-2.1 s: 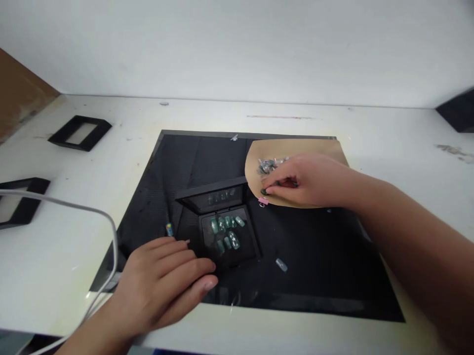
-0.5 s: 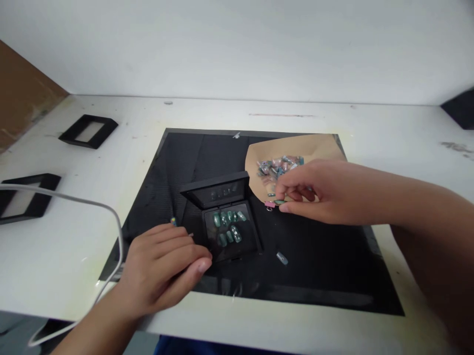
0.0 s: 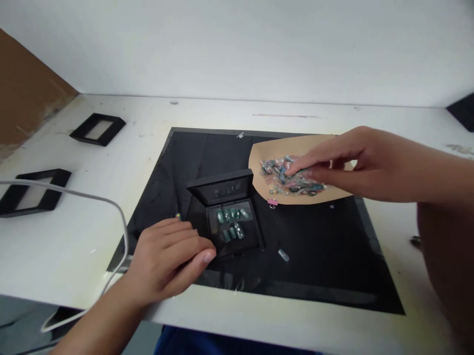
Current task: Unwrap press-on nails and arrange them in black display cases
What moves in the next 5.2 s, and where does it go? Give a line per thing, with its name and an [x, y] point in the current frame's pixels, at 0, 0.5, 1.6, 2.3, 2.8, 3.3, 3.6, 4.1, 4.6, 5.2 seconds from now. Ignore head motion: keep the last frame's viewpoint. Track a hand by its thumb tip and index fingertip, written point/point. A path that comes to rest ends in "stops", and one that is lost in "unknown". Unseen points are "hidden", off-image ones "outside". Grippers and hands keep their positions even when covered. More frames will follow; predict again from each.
plain green press-on nail: hidden hidden [239, 276] [242, 239] [240, 246] [243, 248] [244, 249] [247, 251] [249, 247] [250, 243]
glittery green press-on nail: [238, 231] [238, 231] [238, 231] hidden hidden [245, 238] hidden hidden hidden [246, 239]
left hand: [209, 246]/[213, 250] [209, 250]/[211, 253] [233, 279]/[229, 280] [220, 257]/[222, 247] [224, 260]/[231, 250] [232, 263]/[250, 247] [240, 274]/[249, 239] [238, 264]/[248, 238] [238, 269]/[248, 233] [235, 265]/[243, 230]

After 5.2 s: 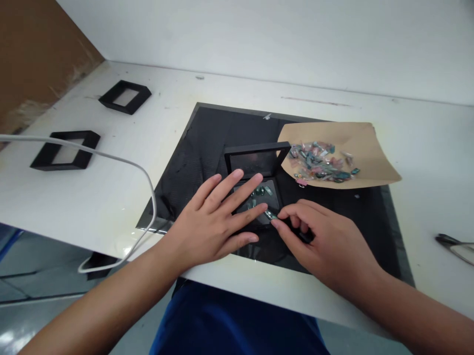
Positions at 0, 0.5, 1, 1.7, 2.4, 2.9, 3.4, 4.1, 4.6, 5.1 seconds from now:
plain green press-on nail: [273, 218] [276, 218] [274, 204] [274, 203] [275, 204] [275, 210] [275, 210] [275, 210] [274, 211] hidden
glittery green press-on nail: [268, 214] [267, 211] [268, 201] [270, 214] [272, 227] [268, 221] [263, 211] [265, 207] [266, 208] [261, 202]
left hand: [257, 236]/[268, 204] [256, 237]/[273, 211] [255, 235]/[263, 194] [272, 241]/[273, 192] [257, 222]/[274, 217] [258, 231]/[258, 227] [259, 232]/[253, 217] [249, 215]/[233, 220] [253, 224]/[257, 206] [254, 230]/[250, 220]
right hand: [280, 221]/[282, 221] [283, 221]/[282, 220] [278, 207]/[280, 208] [281, 207]/[276, 201] [279, 208]/[283, 211] [277, 223]/[277, 220] [270, 214]/[267, 209] [277, 215]/[278, 207] [278, 213]/[278, 209] [270, 207]/[266, 199]

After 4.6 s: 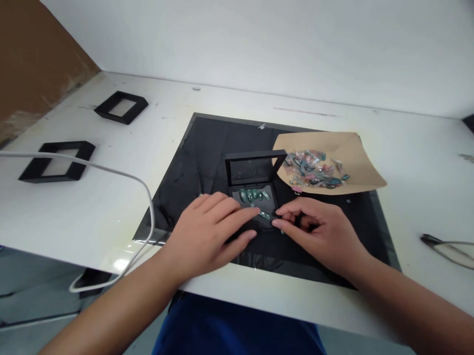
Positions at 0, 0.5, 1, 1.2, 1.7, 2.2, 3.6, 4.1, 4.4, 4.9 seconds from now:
plain green press-on nail: [273, 218] hidden hidden hidden [274, 220] [284, 226] [265, 210] stops
glittery green press-on nail: [264, 215] [260, 209] [261, 204] [257, 208] stops
left hand: [253, 232]/[255, 214] [254, 237]/[249, 228] [256, 241]/[239, 246] [244, 228]/[228, 238] [237, 218]/[223, 228] [244, 223]/[230, 233] [245, 229]/[230, 238] [248, 237]/[235, 244] [242, 232]/[242, 236] [240, 225]/[243, 229]
right hand: [276, 220]/[276, 216] [268, 214]/[264, 206] [264, 211]/[275, 222] [268, 210]/[268, 219] [283, 222]/[278, 216] [288, 230]/[280, 220] [275, 213]/[266, 212] [282, 218]/[275, 215] unknown

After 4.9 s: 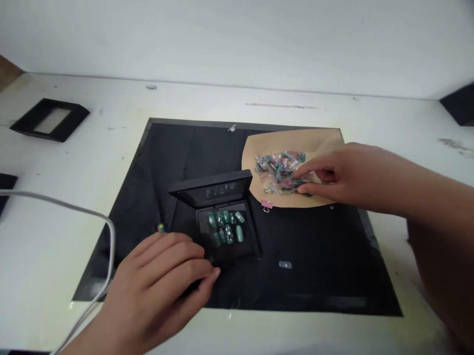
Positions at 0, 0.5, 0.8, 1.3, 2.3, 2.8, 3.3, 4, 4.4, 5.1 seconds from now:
green press-on nail: hidden [322, 166] [346, 157] [386, 160] [364, 145] [325, 147] [325, 144] hidden hidden hidden
left hand: [208, 264]/[211, 271] [204, 280]/[202, 287] [201, 281]/[203, 287] [196, 273]/[199, 282] [192, 270]/[202, 270] [193, 267]/[201, 270] [190, 268]/[199, 271] [223, 318]/[203, 312] outside outside
right hand: [302, 187]/[295, 182] [327, 170]/[328, 170] [353, 162]/[349, 168] [373, 158]/[388, 162] [353, 158]/[373, 143] [320, 164]/[324, 128] [327, 144]/[314, 110] unknown

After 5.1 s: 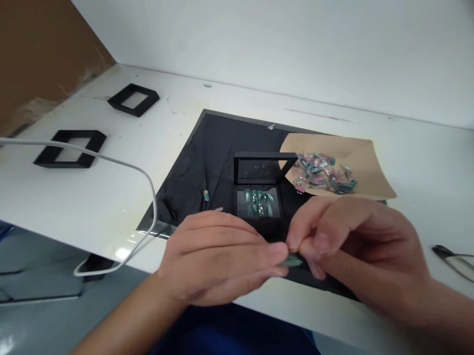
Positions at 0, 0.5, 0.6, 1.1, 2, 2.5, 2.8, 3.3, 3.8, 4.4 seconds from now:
green press-on nail: [293, 260] [283, 245] [283, 246] [283, 255] [284, 250] [286, 267] [290, 277] [311, 235] [290, 225] [276, 211]
left hand: [285, 265]/[280, 249] [282, 252]/[283, 242] [281, 251]/[282, 239] [283, 263]/[276, 242] [278, 254]/[276, 237] [282, 274]/[283, 250] [299, 302]/[289, 262] [284, 278]/[271, 252] [257, 240]/[253, 234] [263, 244]/[256, 235]
right hand: [305, 252]/[326, 272] [289, 240]/[282, 248] [291, 245]/[284, 252] [291, 255]/[289, 265] [292, 251]/[295, 264] [293, 261]/[298, 278] [293, 269]/[299, 287] [308, 226]/[313, 239] [295, 223]/[303, 233] [277, 212]/[283, 218]

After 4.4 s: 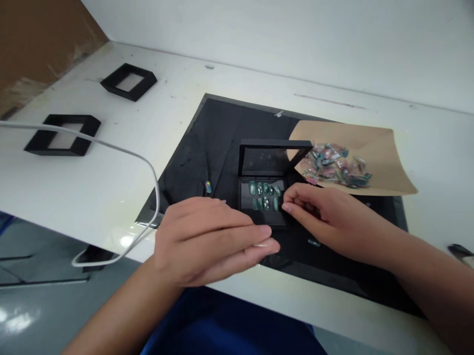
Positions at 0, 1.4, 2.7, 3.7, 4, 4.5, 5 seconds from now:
left hand: [272, 241]/[265, 232] [277, 247]/[279, 243] [274, 260]/[283, 255] [253, 206]/[264, 201] [254, 202]/[259, 193] [252, 201]/[258, 195] [250, 195]/[251, 190]
right hand: [285, 206]/[290, 213] [276, 202]/[282, 204] [274, 261]/[272, 254] [348, 158]/[355, 144] [295, 214]/[282, 201] [288, 207]/[278, 199] [286, 204]/[280, 194]

